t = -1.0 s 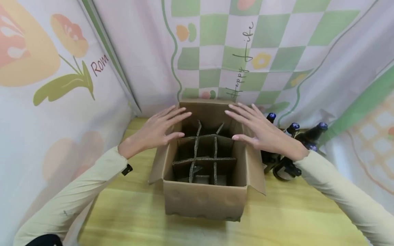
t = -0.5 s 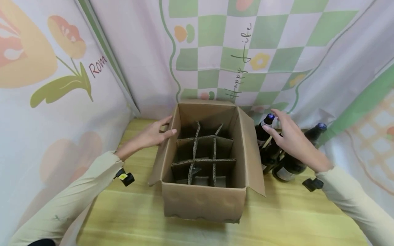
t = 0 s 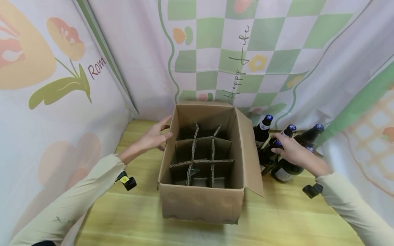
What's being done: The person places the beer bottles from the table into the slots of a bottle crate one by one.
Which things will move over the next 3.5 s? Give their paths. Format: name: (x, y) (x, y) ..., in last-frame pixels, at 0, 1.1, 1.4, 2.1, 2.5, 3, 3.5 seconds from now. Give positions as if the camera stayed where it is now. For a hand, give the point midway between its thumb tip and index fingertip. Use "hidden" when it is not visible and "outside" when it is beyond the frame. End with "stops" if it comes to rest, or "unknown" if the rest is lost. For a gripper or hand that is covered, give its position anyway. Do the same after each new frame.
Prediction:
brown beer bottle with blue cap: (268, 158) (266, 156) (267, 154) (269, 148) (271, 144) (273, 138) (276, 122)
right hand: (279, 141) (276, 144) (276, 143) (283, 132) (287, 124) (293, 115) (306, 97)

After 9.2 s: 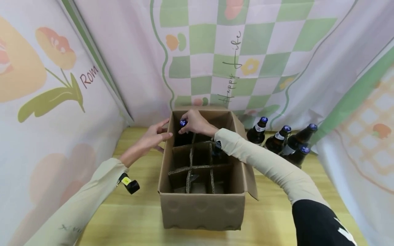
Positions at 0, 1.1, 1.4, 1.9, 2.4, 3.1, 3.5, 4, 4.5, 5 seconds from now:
right hand: (189, 130) (189, 124) (196, 115) (209, 113) (232, 105) (260, 111) (263, 116) (267, 118) stops

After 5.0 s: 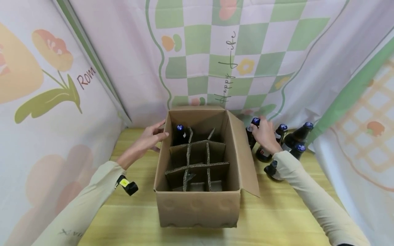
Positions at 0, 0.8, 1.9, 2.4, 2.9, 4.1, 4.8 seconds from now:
brown beer bottle with blue cap: (251, 135) (248, 133) (248, 134) (250, 132) (252, 136) (247, 125) (215, 105)
right hand: (263, 119) (258, 121) (256, 125) (257, 123) (258, 118) (271, 102) (271, 77)

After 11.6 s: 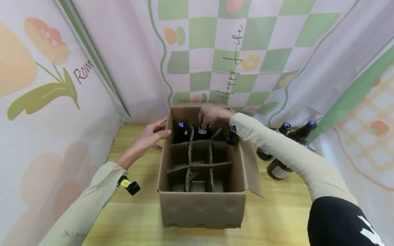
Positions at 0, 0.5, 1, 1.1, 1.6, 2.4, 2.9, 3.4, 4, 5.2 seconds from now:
right hand: (211, 127) (209, 132) (207, 121) (208, 118) (223, 109) (253, 106) (269, 112) (281, 120) (291, 122) (283, 121)

